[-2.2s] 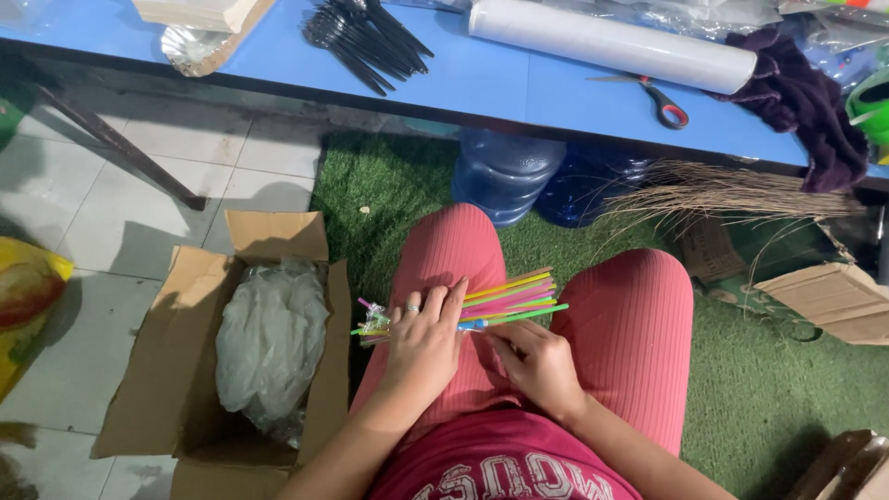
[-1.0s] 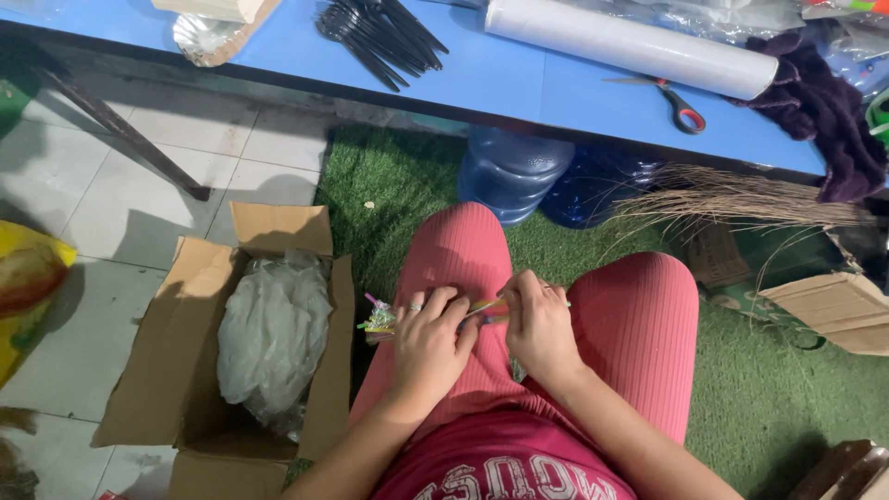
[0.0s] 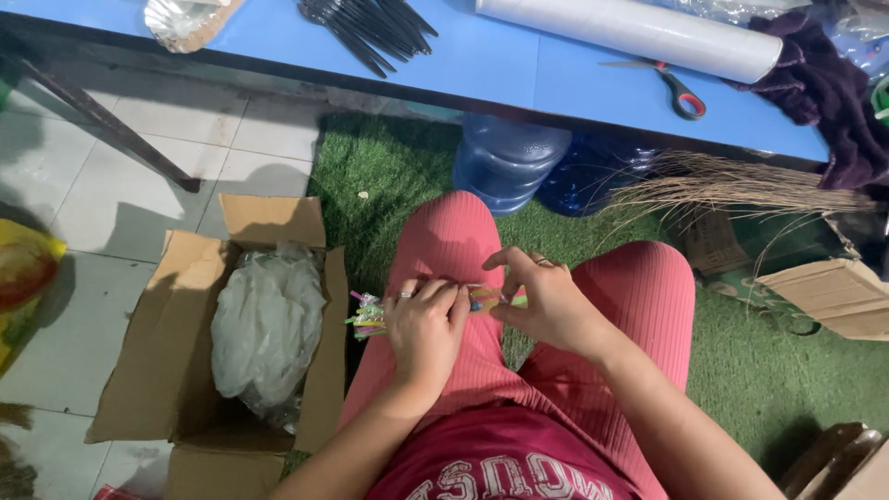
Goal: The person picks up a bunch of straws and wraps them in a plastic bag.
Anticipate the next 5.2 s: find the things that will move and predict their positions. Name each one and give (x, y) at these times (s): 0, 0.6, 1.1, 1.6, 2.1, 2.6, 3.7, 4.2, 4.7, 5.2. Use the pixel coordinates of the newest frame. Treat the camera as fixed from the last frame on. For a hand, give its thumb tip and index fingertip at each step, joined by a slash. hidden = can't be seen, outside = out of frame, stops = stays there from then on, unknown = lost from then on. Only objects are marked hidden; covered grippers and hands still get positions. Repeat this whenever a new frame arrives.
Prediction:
clear plastic wrap: (451, 308) (468, 310) (473, 308) (474, 310) (458, 306) (456, 304) (464, 303) stops
right hand: (493, 312)/(492, 266) (533, 319)/(528, 307) (521, 332)/(513, 308) (518, 350)/(521, 340) (490, 299)/(493, 292) (502, 281)/(498, 278) (526, 266)/(528, 265) (514, 266)/(517, 275) (542, 284)/(544, 281) (564, 275)/(561, 271)

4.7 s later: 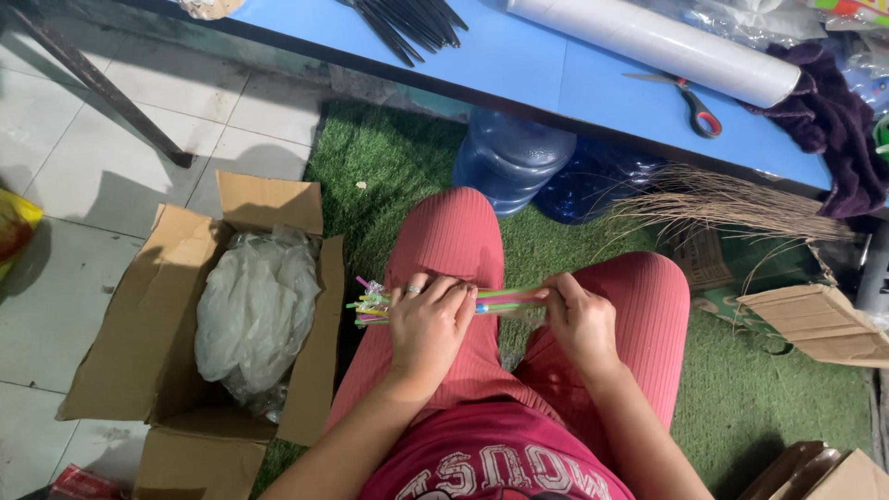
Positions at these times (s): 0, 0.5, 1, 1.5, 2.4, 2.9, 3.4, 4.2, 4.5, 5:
bunch of colorful straws: (456, 303) (457, 302) (463, 302) (454, 312) (429, 352) (427, 354) (427, 353) stops
clear plastic wrap: (469, 306) (471, 304) (475, 302) (466, 313) (445, 347) (435, 340) (433, 339) (420, 315) (419, 317) (427, 318)
left hand: (473, 291)/(466, 292) (474, 290)/(465, 294) (472, 293)/(466, 292) (468, 300)/(463, 302) (453, 368)/(456, 358) (451, 376)/(459, 360) (452, 377)/(461, 359) (450, 370)/(460, 356) (451, 364)/(460, 354) (456, 358)/(463, 348)
right hand: (546, 289)/(549, 286) (569, 282)/(566, 278) (564, 271)/(562, 273) (534, 289)/(537, 308) (514, 343)/(513, 334) (471, 332)/(470, 326) (450, 337)/(453, 325) (466, 285)/(462, 273) (473, 288)/(468, 279) (474, 286)/(483, 279)

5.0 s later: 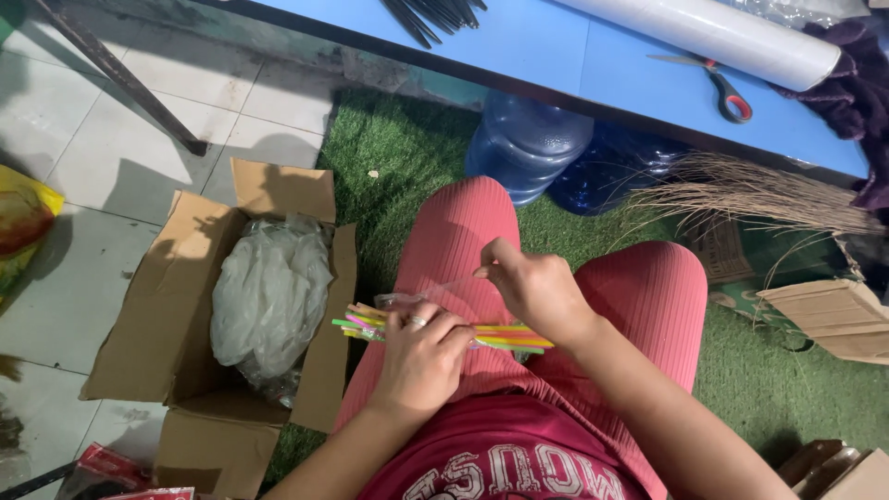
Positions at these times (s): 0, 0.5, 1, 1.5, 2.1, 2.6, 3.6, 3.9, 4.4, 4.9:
bunch of colorful straws: (440, 333) (440, 326) (439, 324) (442, 316) (444, 316) (443, 305) (429, 223) (417, 212) (416, 199) (400, 170)
clear plastic wrap: (436, 304) (449, 308) (448, 318) (446, 316) (447, 316) (443, 305) (428, 224) (422, 216) (421, 200) (401, 174)
left hand: (466, 344)/(472, 334) (467, 331)/(470, 324) (456, 316)/(448, 302) (447, 316)/(445, 316) (443, 322)/(441, 322) (439, 329)/(450, 307) (466, 214)/(463, 210) (429, 184)/(440, 194) (415, 163)/(441, 179) (402, 136)/(432, 154)
right hand: (483, 272)/(492, 265) (484, 305)/(491, 300) (472, 331)/(472, 317) (479, 343)/(466, 324) (482, 345)/(467, 324) (484, 337)/(474, 317) (504, 294)/(502, 294) (504, 296)/(499, 288) (547, 247)/(541, 251) (523, 258)/(510, 254)

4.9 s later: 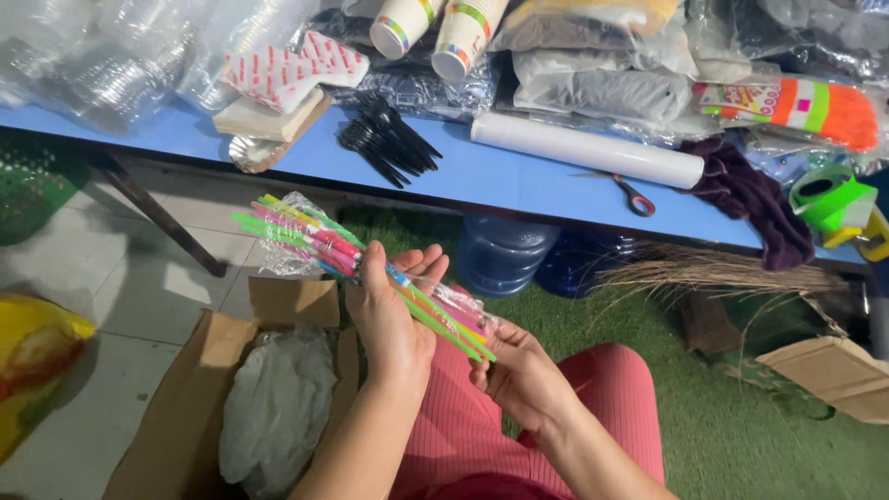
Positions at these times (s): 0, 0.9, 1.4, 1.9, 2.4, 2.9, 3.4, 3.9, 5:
bunch of colorful straws: (371, 272) (354, 262) (356, 262) (362, 266) (373, 244) (374, 245) (374, 246) (371, 249) (360, 246)
clear plastic wrap: (374, 274) (354, 266) (356, 266) (365, 268) (372, 248) (372, 249) (373, 251) (376, 252) (366, 249)
left hand: (370, 246)/(397, 256) (370, 239)/(377, 245) (370, 243)/(370, 243) (360, 240)/(378, 250) (381, 224)/(391, 246) (381, 226)/(391, 248) (384, 227)/(394, 245) (387, 222)/(392, 233) (382, 228)/(379, 229)
right hand: (488, 333)/(477, 331) (480, 352)/(493, 341) (500, 335)/(503, 339) (511, 333)/(514, 337) (488, 358)/(483, 367) (482, 361)/(487, 369) (478, 326)/(472, 325) (513, 305)/(514, 304) (513, 330)/(496, 307)

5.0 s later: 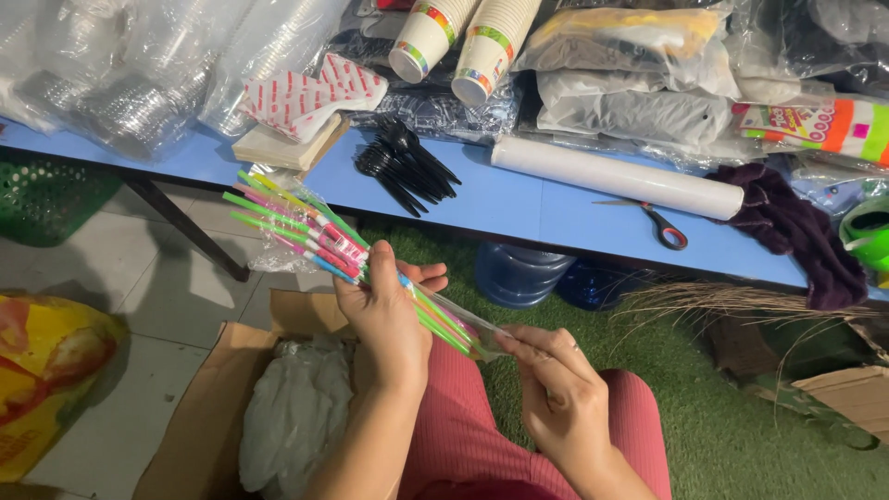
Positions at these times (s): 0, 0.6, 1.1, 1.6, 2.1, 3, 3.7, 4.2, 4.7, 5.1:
bunch of colorful straws: (361, 267) (367, 270) (352, 265) (358, 277) (379, 279) (507, 333) (515, 441) (500, 414) (492, 400) (497, 398)
clear plastic wrap: (367, 271) (369, 275) (363, 269) (365, 283) (386, 285) (484, 305) (513, 407) (515, 388) (506, 379) (515, 378)
left hand: (384, 248)/(381, 248) (366, 242)/(358, 249) (389, 257)/(350, 260) (371, 243)/(360, 247) (382, 243)/(393, 262) (516, 362)/(490, 297) (531, 488)/(550, 424) (514, 448)/(523, 377) (509, 421)/(508, 365) (508, 413)/(513, 367)
right hand: (519, 356)/(501, 334) (471, 388)/(451, 358) (488, 369)/(470, 347) (467, 368)/(464, 325) (508, 354)/(509, 326) (620, 315)/(626, 306) (507, 344)/(514, 356) (547, 310)/(551, 317) (554, 290)/(559, 289) (607, 284)/(594, 285)

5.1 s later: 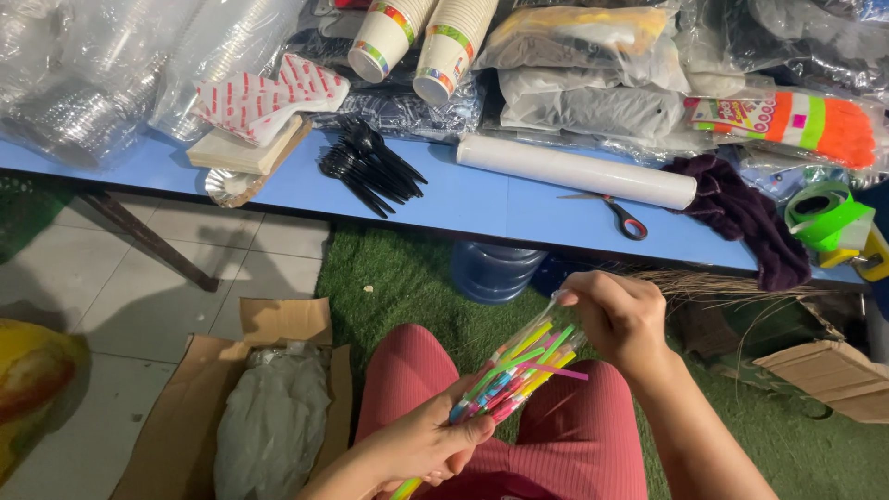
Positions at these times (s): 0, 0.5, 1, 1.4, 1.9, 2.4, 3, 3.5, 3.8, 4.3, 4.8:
bunch of colorful straws: (479, 406) (465, 392) (468, 373) (458, 367) (461, 369) (471, 375) (466, 372) (464, 375) (482, 388) (490, 400) (475, 380)
clear plastic wrap: (496, 385) (490, 373) (486, 349) (478, 344) (487, 342) (494, 342) (493, 340) (493, 346) (505, 367) (509, 379) (503, 367)
left hand: (491, 421)/(495, 372) (484, 402)/(482, 368) (481, 378)/(485, 386) (474, 367)/(481, 360) (473, 365)/(466, 363) (464, 350)/(493, 359) (462, 338)/(483, 350) (481, 350)/(483, 360) (504, 373)/(510, 367) (512, 399)/(523, 372) (504, 380)/(488, 361)
right hand: (583, 284)/(570, 286) (580, 293)/(582, 301) (619, 266)/(555, 256) (548, 309)/(542, 314) (581, 290)/(583, 278) (596, 284)/(588, 284) (606, 316)/(573, 315) (584, 359)/(591, 352) (604, 339)/(608, 338) (594, 333)/(605, 341) (606, 361)/(602, 358)

